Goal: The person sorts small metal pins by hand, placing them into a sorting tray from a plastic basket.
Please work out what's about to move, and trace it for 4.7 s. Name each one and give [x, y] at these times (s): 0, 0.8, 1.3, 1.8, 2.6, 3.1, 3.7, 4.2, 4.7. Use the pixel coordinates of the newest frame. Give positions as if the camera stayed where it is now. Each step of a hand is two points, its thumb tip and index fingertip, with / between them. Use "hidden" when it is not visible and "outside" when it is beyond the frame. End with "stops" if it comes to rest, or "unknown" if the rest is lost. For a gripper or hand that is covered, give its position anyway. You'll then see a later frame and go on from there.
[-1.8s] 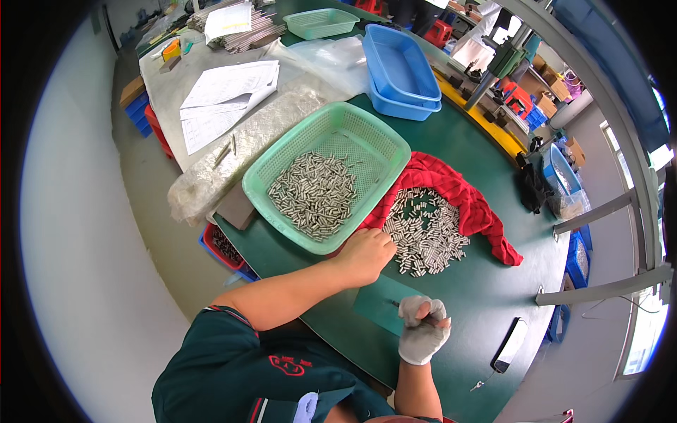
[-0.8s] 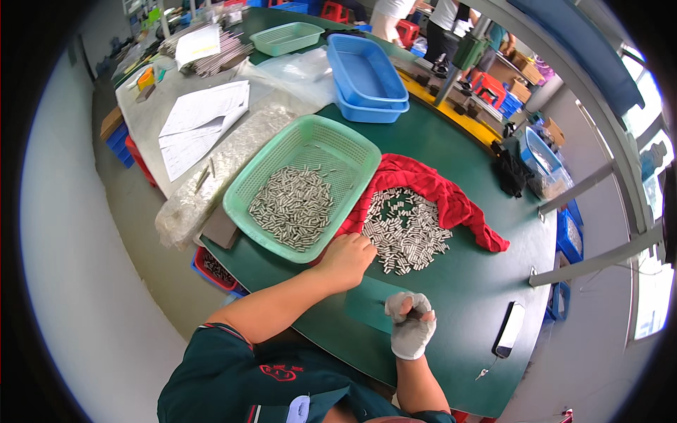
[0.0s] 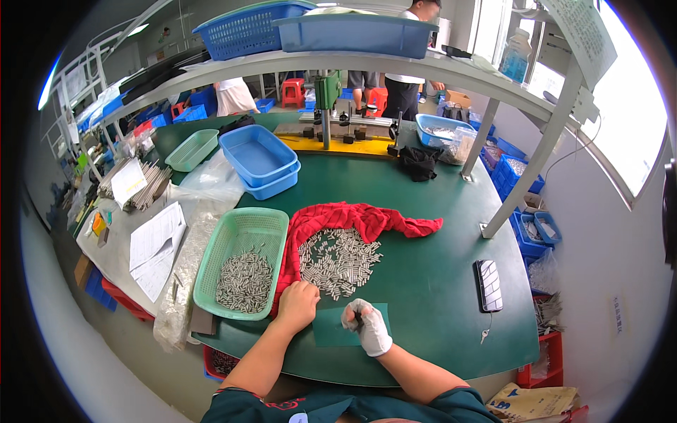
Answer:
thin metal scraper tool: hidden hidden hidden [339, 321] [339, 326] hidden hidden hidden [350, 313]
right hand: [368, 305]/[350, 317] [365, 304]/[350, 317] [374, 302]/[356, 317] [378, 306]/[360, 320] [375, 307]/[358, 323] [374, 269]/[335, 271] [364, 293]/[346, 303] [374, 295]/[352, 306] [384, 294]/[357, 306]

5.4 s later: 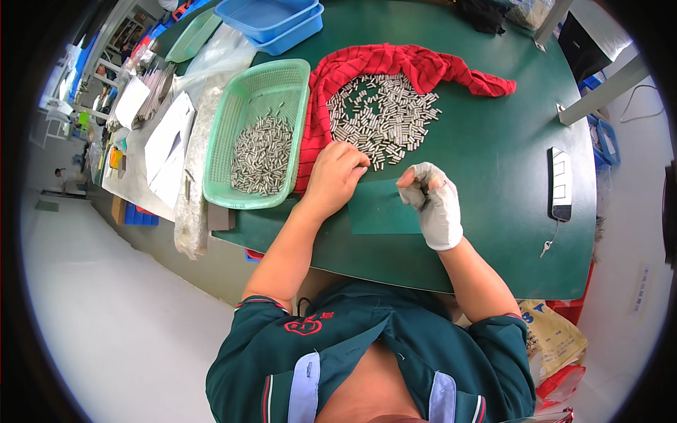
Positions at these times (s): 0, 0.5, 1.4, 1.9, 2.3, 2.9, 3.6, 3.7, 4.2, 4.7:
left hand: [361, 167]/[362, 163] [369, 168]/[373, 162] [360, 171]/[356, 168] [359, 171]/[355, 168] [360, 172]/[357, 170] [360, 173]/[355, 171] [358, 175]/[353, 173] [355, 172]/[350, 170] [363, 172]/[361, 171] [372, 181]/[367, 178]

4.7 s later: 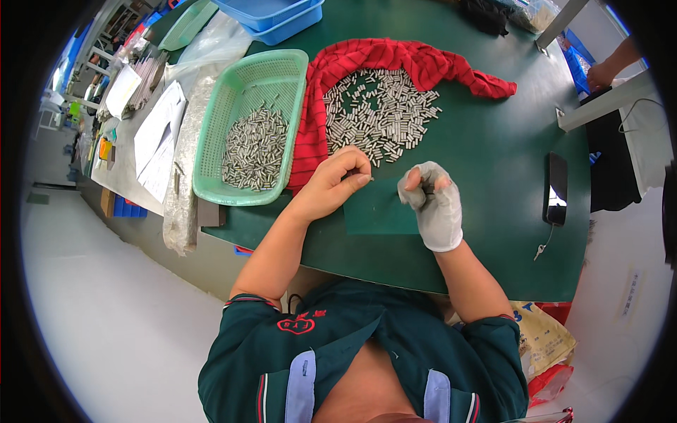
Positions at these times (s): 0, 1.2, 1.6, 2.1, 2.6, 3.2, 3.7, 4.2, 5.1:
thin metal scraper tool: [397, 192] [382, 181] [380, 182] [378, 184] [377, 181] [374, 183] hidden hidden hidden
left hand: [368, 180]/[363, 177] [365, 186]/[362, 184] [363, 186]/[361, 183] [362, 188]/[362, 184] [361, 183]/[361, 179] [369, 189]/[367, 186] [359, 190]/[361, 184] [352, 188]/[351, 183] [355, 188]/[352, 183]
right hand: [447, 176]/[408, 186] [444, 138]/[423, 172] [439, 137]/[420, 169] [434, 140]/[415, 172] [429, 145]/[410, 176] [430, 158]/[405, 187] [403, 171]/[387, 197] [392, 163]/[380, 186] [395, 160]/[382, 180]

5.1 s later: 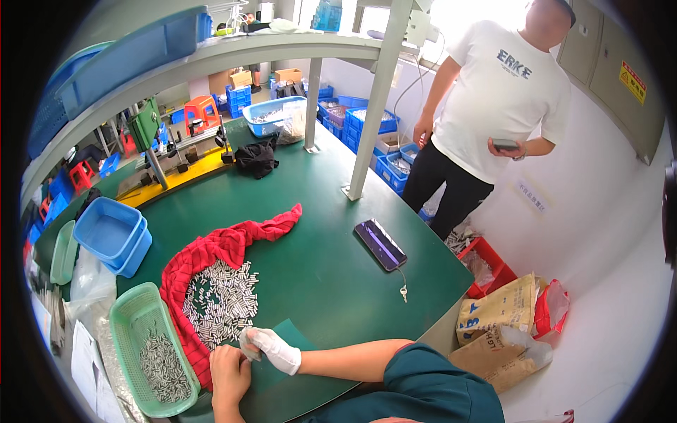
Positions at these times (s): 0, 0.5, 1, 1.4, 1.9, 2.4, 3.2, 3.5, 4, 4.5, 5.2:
thin metal scraper tool: hidden hidden hidden [252, 343] [272, 341] stops
left hand: [246, 362]/[241, 359] [246, 361]/[240, 359] [247, 363]/[240, 360] [248, 361]/[243, 360] [251, 356]/[246, 354] [232, 388]/[233, 383] [276, 409]/[275, 401] outside/[281, 420] outside [312, 415]/[310, 409] [371, 391]/[371, 376]
right hand: [247, 329]/[252, 346] [246, 329]/[255, 346] [245, 324]/[253, 345] [239, 319]/[245, 321] [288, 328]/[295, 324] [308, 373]/[305, 371] outside outside [340, 410]/[334, 407] [344, 402]/[337, 395] [380, 391]/[381, 379]

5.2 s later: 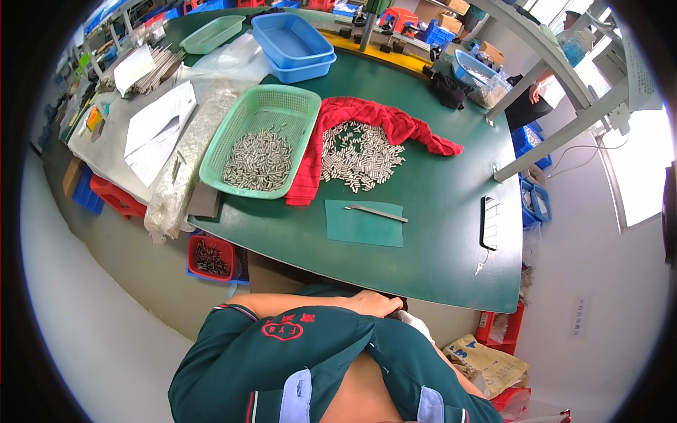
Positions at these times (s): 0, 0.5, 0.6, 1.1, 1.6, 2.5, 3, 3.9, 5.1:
thin metal scraper tool: [379, 213] [379, 213] [379, 213] [379, 213] [379, 213] [379, 213] [379, 213] [373, 217] [393, 199]
left hand: [381, 318]/[392, 308] [381, 317]/[388, 311] [376, 317]/[383, 311] [354, 309]/[363, 301] [345, 295]/[353, 291] [337, 245]/[340, 237] [290, 296]/[291, 287] [342, 214]/[341, 207] [337, 207]/[336, 202]
right hand: [387, 324]/[392, 318] [390, 329]/[389, 324] [386, 325]/[386, 320] [367, 315]/[369, 313] unknown

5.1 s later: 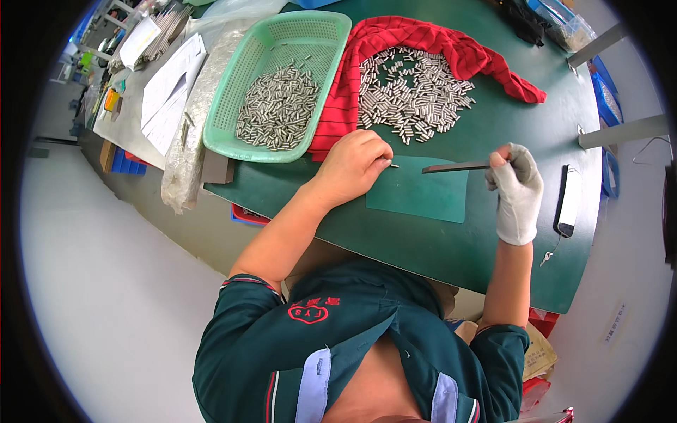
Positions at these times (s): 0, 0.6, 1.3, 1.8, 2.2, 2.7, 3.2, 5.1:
thin metal scraper tool: [461, 167] [442, 175] [429, 183] [437, 189] [439, 188] [438, 178] [426, 177] [411, 178]
left hand: [386, 162]/[385, 156] [389, 164]/[388, 160] [385, 157]/[384, 155] [387, 167]/[391, 163] [387, 180]/[395, 170] [383, 180]/[387, 174] [383, 179]/[386, 173] [393, 178]/[392, 170]
right hand: [490, 155]/[493, 154] [484, 138]/[462, 153] [449, 173]/[440, 186] [462, 158]/[458, 182] [458, 155]/[455, 175] [494, 147]/[459, 176] [469, 138]/[448, 171] [451, 140]/[432, 170]

